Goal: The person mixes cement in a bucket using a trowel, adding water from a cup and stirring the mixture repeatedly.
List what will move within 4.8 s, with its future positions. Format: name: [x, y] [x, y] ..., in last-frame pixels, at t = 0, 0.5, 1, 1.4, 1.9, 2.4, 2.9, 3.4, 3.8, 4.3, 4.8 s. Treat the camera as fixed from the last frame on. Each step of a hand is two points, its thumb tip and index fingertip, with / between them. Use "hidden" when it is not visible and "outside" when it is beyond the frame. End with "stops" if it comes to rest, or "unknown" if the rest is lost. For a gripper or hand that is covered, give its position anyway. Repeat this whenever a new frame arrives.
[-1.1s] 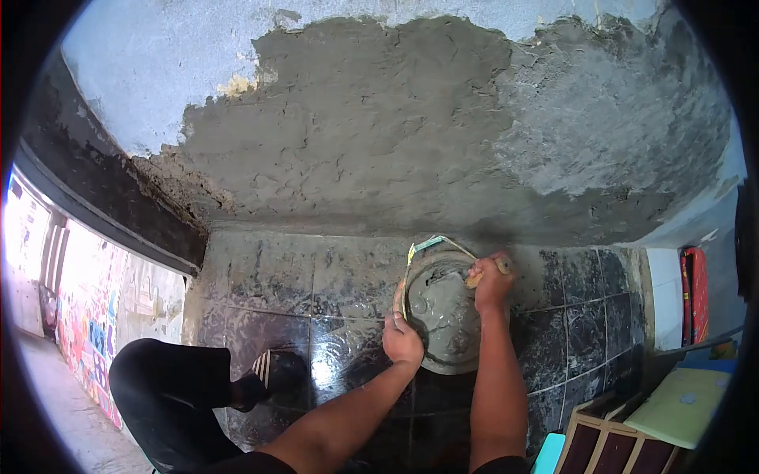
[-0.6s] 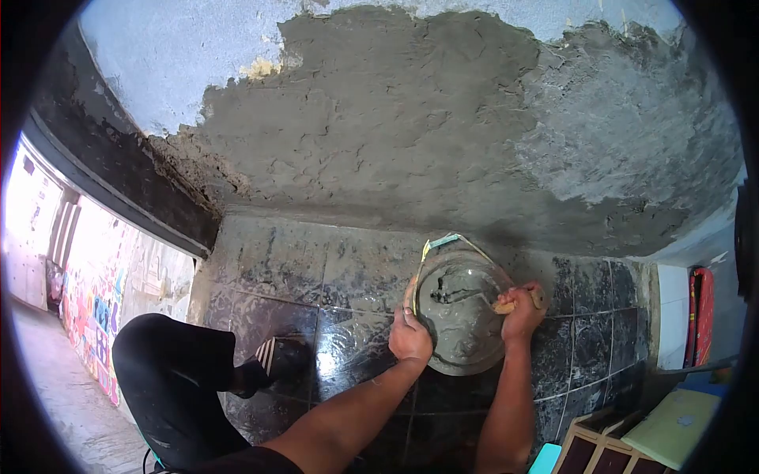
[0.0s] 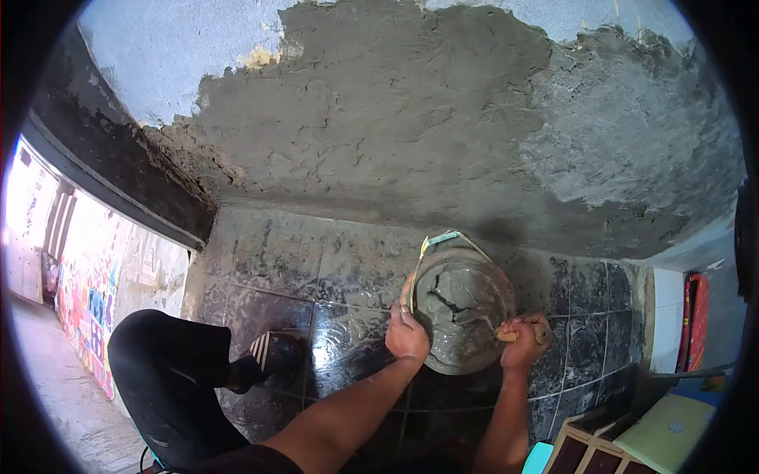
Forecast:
wooden-handled metal trowel: [486, 324] [478, 287] [457, 278] [459, 289] [462, 301] [475, 314] [492, 323] [474, 271] [475, 297] [494, 329] [504, 341]
right hand: [521, 320]/[523, 323] [512, 273]/[517, 277] [469, 252]/[474, 256] [473, 275]/[479, 278] [488, 289]/[492, 293] [508, 306]/[512, 311] [540, 318]/[543, 318] [507, 263]/[511, 266] [507, 297]/[510, 300] [541, 340]/[544, 342] [546, 361]/[548, 361]

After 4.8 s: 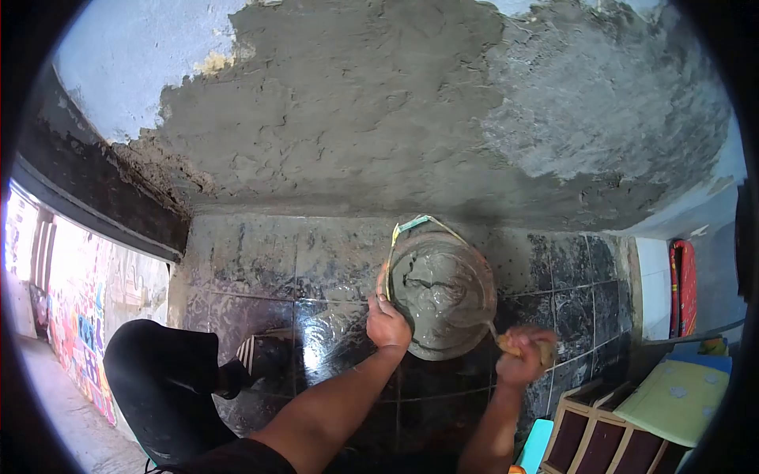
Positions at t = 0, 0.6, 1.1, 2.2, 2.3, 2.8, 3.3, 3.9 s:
wooden-handled metal trowel: [484, 321] [462, 272] [474, 324] [414, 362] [420, 359] [447, 347] [439, 365] [443, 434]
left hand: [383, 296]/[376, 293] [384, 296]/[374, 294] [384, 297]/[375, 292] [377, 309]/[384, 308] [376, 305]/[384, 304] [378, 323]/[385, 320] [386, 334]/[392, 335] [388, 383]/[394, 378]
right hand: [529, 338]/[532, 338] [485, 258]/[490, 267] [527, 336]/[524, 338] [385, 409]/[387, 390] [386, 406]/[392, 387] [439, 389]/[461, 380] [432, 418]/[455, 397] [408, 458]/[427, 458]

